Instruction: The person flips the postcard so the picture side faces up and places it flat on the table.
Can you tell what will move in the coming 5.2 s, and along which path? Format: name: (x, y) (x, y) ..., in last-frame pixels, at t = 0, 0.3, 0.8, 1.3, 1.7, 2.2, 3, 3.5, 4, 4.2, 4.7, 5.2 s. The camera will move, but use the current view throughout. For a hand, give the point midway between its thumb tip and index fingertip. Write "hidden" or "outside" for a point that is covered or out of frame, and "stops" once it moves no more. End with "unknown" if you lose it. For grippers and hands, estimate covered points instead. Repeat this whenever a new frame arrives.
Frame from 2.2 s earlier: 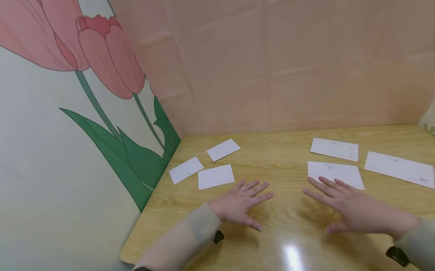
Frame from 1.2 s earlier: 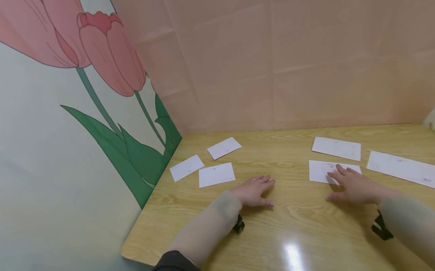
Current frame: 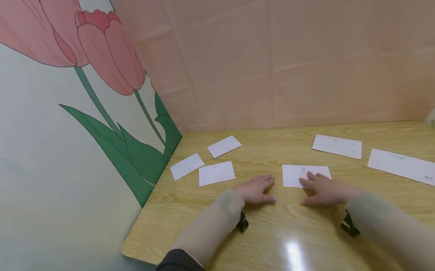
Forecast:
red postcard with white back: (307, 177) (299, 179) (288, 186) (285, 189) (282, 192) stops
right hand: (308, 193) (301, 195) (290, 204) (294, 204) (302, 198) (303, 194) (304, 192) stops

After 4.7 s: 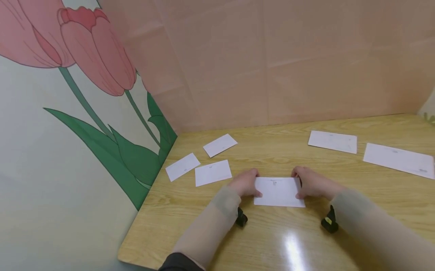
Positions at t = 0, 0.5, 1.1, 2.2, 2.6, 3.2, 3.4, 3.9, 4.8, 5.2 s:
red postcard with white back: (279, 191) (278, 192) (278, 185) (281, 177) stops
left hand: (269, 186) (268, 183) (266, 175) (267, 177) (266, 172) (265, 171) (268, 174) stops
right hand: (302, 188) (300, 187) (304, 185) (310, 177) (311, 177) (311, 178) (312, 179) (311, 176) (307, 172) (306, 174)

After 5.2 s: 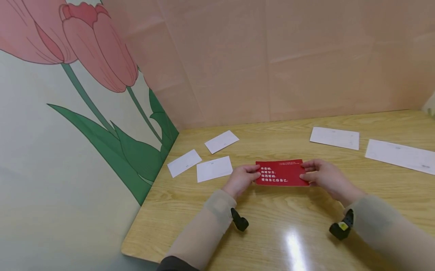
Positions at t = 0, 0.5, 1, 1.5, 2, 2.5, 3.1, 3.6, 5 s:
red postcard with white back: (281, 173) (281, 174) (281, 176) (281, 179) (280, 180) (280, 182) (281, 182) (281, 182) (275, 159)
left hand: (270, 170) (267, 169) (268, 172) (269, 174) (269, 175) (269, 179) (276, 189) (285, 199) (285, 177)
right hand: (308, 171) (308, 171) (309, 172) (308, 175) (306, 177) (307, 178) (306, 179) (297, 197) (321, 161)

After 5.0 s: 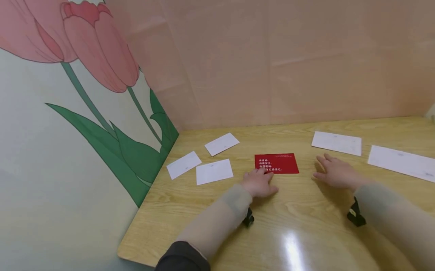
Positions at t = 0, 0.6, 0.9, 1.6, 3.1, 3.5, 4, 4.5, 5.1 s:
red postcard with white back: (276, 163) (272, 151) (269, 145) (270, 141) stops
blue-bordered postcard with white back: (336, 143) (336, 143) (336, 143) (335, 144) (296, 169) (289, 173) (285, 179) stops
left hand: (285, 182) (281, 165) (278, 159) (278, 153) (283, 168) (281, 171) (278, 177) stops
right hand: (322, 166) (333, 156) (335, 154) (333, 157) (298, 189) (291, 194) (299, 195) (306, 181) (305, 177)

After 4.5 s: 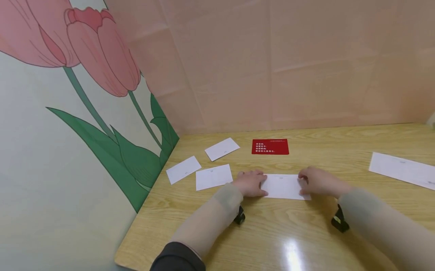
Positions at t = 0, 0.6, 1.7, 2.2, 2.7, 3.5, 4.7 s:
blue-bordered postcard with white back: (285, 186) (284, 187) (283, 193) (284, 192) (283, 192) (281, 185) (283, 175)
left hand: (276, 186) (275, 182) (273, 188) (272, 186) (273, 183) (270, 177) (271, 177)
right hand: (306, 187) (305, 183) (305, 189) (305, 189) (306, 189) (308, 182) (311, 175)

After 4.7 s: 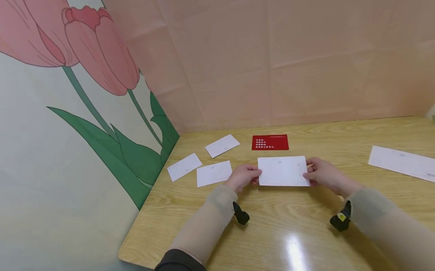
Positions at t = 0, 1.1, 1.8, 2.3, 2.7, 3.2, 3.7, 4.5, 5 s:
blue-bordered postcard with white back: (283, 171) (283, 168) (284, 171) (283, 171) (282, 173) (282, 178) (281, 180) (281, 183) (281, 184)
right hand: (311, 170) (311, 174) (315, 170) (311, 167) (308, 170) (307, 170) (307, 174) (305, 178) (305, 179)

